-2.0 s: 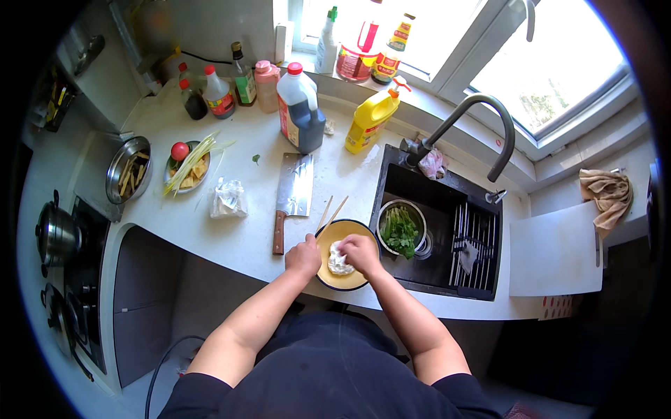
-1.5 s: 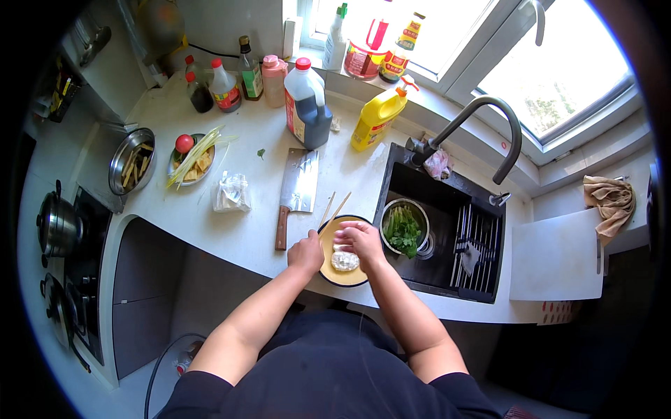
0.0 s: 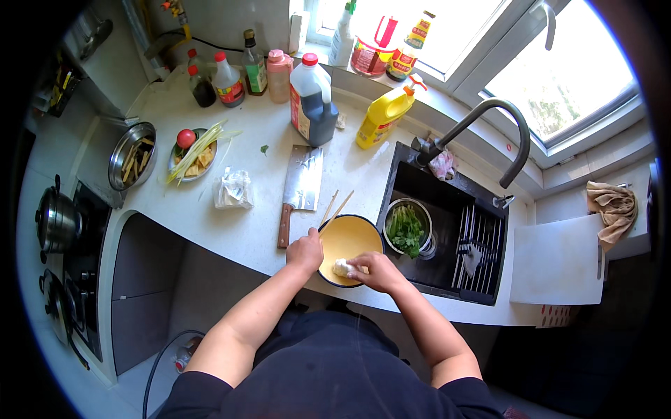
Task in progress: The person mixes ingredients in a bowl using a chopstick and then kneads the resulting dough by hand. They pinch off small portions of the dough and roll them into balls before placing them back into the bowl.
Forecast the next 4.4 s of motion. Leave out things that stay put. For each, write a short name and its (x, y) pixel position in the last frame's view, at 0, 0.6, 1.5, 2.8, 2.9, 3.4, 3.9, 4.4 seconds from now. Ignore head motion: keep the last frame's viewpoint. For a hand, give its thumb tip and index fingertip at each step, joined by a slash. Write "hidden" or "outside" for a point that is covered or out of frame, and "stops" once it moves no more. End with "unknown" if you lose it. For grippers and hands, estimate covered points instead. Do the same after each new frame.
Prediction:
white dough lump: (344, 268) (335, 257) (347, 256) (343, 244) (340, 250) (333, 244) (342, 237) (338, 240)
right hand: (352, 271)/(350, 261) (337, 260)/(335, 255) (353, 231)/(349, 228) (346, 259)/(345, 238) (348, 259)/(346, 239) (334, 246)/(339, 243) (337, 245)/(328, 244) (349, 244)/(343, 235)

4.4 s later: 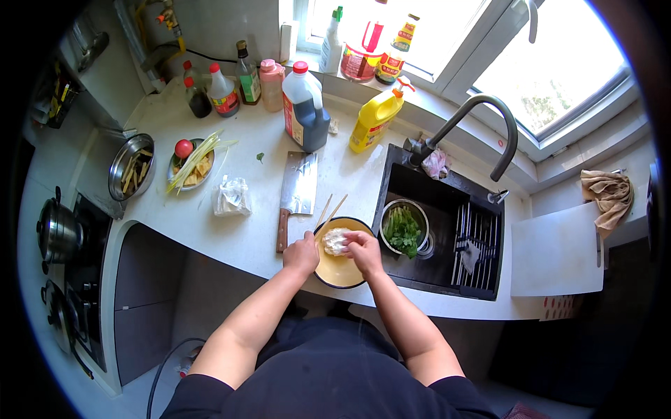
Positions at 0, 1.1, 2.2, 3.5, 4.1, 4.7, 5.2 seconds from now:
white dough lump: (337, 242) (337, 249) (329, 243) (340, 261) (335, 272) (335, 262) (343, 267)
right hand: (347, 246)/(341, 237) (348, 262)/(341, 247) (330, 244)/(329, 240) (344, 251)/(346, 246) (340, 262)/(339, 254) (335, 265)/(337, 247) (348, 268)/(346, 267)

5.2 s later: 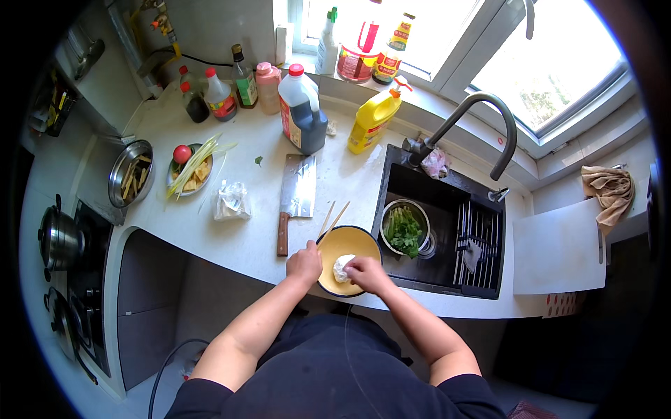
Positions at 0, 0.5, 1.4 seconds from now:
right hand: (348, 269)/(347, 268) (364, 247)/(359, 246) (331, 261)/(332, 265)

